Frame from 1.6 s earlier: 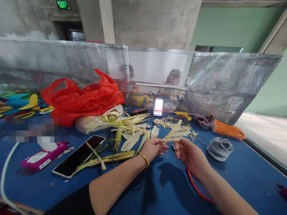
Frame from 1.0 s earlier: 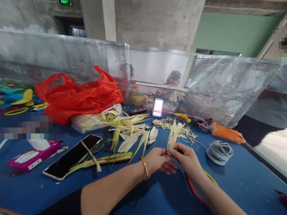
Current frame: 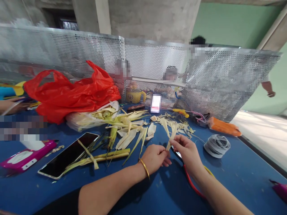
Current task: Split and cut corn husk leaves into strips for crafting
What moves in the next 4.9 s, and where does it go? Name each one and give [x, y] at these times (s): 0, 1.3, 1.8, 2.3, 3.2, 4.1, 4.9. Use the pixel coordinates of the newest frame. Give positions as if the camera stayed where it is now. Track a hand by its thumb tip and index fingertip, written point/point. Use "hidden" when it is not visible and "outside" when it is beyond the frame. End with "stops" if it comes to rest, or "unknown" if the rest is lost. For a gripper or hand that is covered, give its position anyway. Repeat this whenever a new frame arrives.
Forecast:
pale split corn husk leaf: [171, 140] [171, 149] [171, 146] [171, 147] [166, 140] [169, 145] [166, 144]
left hand: [170, 152]/[171, 159] [165, 142]/[167, 152] [165, 143]/[168, 150] [164, 143]/[168, 151] [160, 139]/[164, 143] [169, 142]/[170, 151] [167, 141]/[169, 146]
right hand: [170, 139]/[173, 143] [172, 149]/[173, 151] [176, 141]/[170, 141] [176, 143]/[173, 146] [170, 142]/[173, 140] [179, 139]/[172, 139] [169, 144]/[166, 143]

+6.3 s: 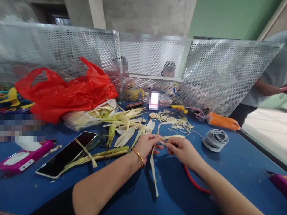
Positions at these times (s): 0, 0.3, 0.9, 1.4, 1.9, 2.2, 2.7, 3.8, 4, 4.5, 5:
pale split corn husk leaf: [161, 141] [163, 142] [165, 145] [160, 140] [160, 139] [160, 146] [168, 150] [160, 143] [164, 142] [160, 136] [162, 140]
left hand: [162, 137]/[163, 139] [163, 140]/[164, 141] [170, 146]/[168, 148] [162, 136]/[163, 138] [162, 136]/[164, 136] [167, 140]/[168, 143] [176, 147]/[175, 155] [162, 136]/[167, 139] [163, 135]/[168, 139] [158, 131]/[163, 133] [162, 129]/[165, 138]
right hand: [164, 143]/[170, 153] [164, 140]/[166, 143] [165, 140]/[169, 145] [163, 145]/[167, 154] [168, 142]/[166, 143] [169, 138]/[164, 138] [168, 141]/[169, 147] [160, 154]/[157, 156] [173, 136]/[174, 143] [167, 137]/[169, 142] [168, 144]/[161, 145]

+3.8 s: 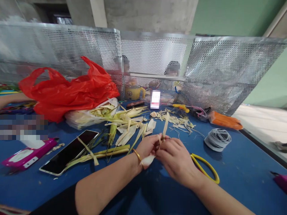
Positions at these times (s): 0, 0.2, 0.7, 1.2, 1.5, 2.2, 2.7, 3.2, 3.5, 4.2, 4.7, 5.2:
pale split corn husk leaf: [161, 142] [165, 141] [160, 135] [163, 139] [172, 143] [171, 143] [170, 145] [168, 140] [171, 143] [166, 141] stops
left hand: [162, 135]/[168, 138] [164, 134]/[169, 138] [159, 130]/[164, 132] [163, 128]/[166, 137] [173, 136]/[173, 149] [175, 140]/[168, 145] [173, 139]/[168, 145] [175, 142]/[169, 143] [173, 141]/[170, 141] [169, 139]/[163, 139] [169, 143]/[163, 140] [167, 141]/[162, 139]
right hand: [160, 153]/[157, 155] [174, 135]/[175, 142] [168, 136]/[170, 141] [169, 143]/[162, 144] [173, 142]/[169, 142] [172, 141]/[174, 147] [172, 142]/[172, 147] [170, 138]/[172, 146] [171, 133]/[175, 146] [174, 137]/[169, 136] [172, 134]/[172, 136] [176, 129]/[173, 139]

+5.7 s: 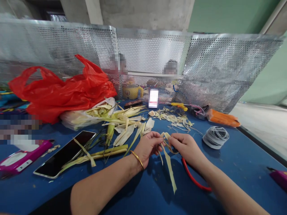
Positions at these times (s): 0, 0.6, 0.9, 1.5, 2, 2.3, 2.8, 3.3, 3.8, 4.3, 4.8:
pale split corn husk leaf: [165, 142] [165, 143] [165, 144] [166, 144] [166, 144] [166, 144] [167, 149] [174, 158] [174, 156] [166, 141] [164, 140]
left hand: [165, 140]/[160, 138] [168, 140]/[162, 140] [168, 140]/[162, 140] [169, 140]/[162, 140] [169, 140]/[162, 140] [170, 142]/[165, 142] [172, 147]/[169, 149] [176, 161]/[177, 162] [179, 160]/[176, 164] [172, 140]/[167, 144] [168, 138]/[164, 141]
right hand: [168, 138]/[175, 148] [169, 141]/[177, 150] [170, 141]/[176, 151] [170, 141]/[176, 150] [168, 140]/[174, 149] [169, 141]/[172, 150] [168, 139]/[167, 145] [176, 129]/[178, 135] [179, 124]/[182, 129] [170, 136]/[172, 143] [171, 136]/[172, 141]

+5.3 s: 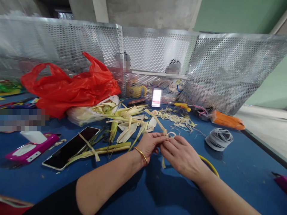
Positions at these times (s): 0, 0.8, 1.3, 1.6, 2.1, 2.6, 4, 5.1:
pale split corn husk leaf: [165, 135] [165, 139] [163, 137] [164, 137] [165, 137] [165, 137] [170, 147] [162, 140]
left hand: [172, 137]/[168, 139] [169, 135]/[167, 138] [165, 131]/[166, 134] [168, 135]/[165, 137] [170, 135]/[169, 138] [168, 133]/[167, 138] [173, 141]/[175, 147] [165, 137]/[165, 134]
right hand: [163, 151]/[162, 151] [160, 166]/[155, 162] [168, 138]/[170, 140] [169, 138]/[174, 148] [170, 137]/[173, 145] [171, 138]/[174, 146] [178, 131]/[177, 134] [166, 152]/[166, 158]

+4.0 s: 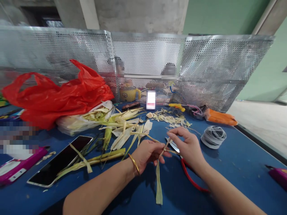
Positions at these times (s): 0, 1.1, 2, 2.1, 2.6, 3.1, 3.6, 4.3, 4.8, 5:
pale split corn husk leaf: [164, 150] [156, 143] [156, 141] [156, 141] [157, 143] [160, 143] [163, 147] [156, 139] stops
left hand: [166, 144]/[169, 150] [159, 140]/[159, 137] [160, 137]/[160, 139] [160, 137]/[159, 139] [161, 140]/[161, 143] [165, 143]/[164, 145] [167, 145]/[167, 150] [160, 135]/[159, 137] [154, 130]/[158, 138] [150, 125]/[159, 138]
right hand: [171, 133]/[170, 136] [161, 156]/[161, 162] [162, 140]/[161, 144] [162, 140]/[162, 144] [166, 139]/[166, 143] [163, 138]/[162, 145] [163, 137]/[167, 146] [162, 139]/[163, 145] [162, 142]/[164, 150] [162, 142]/[164, 150]

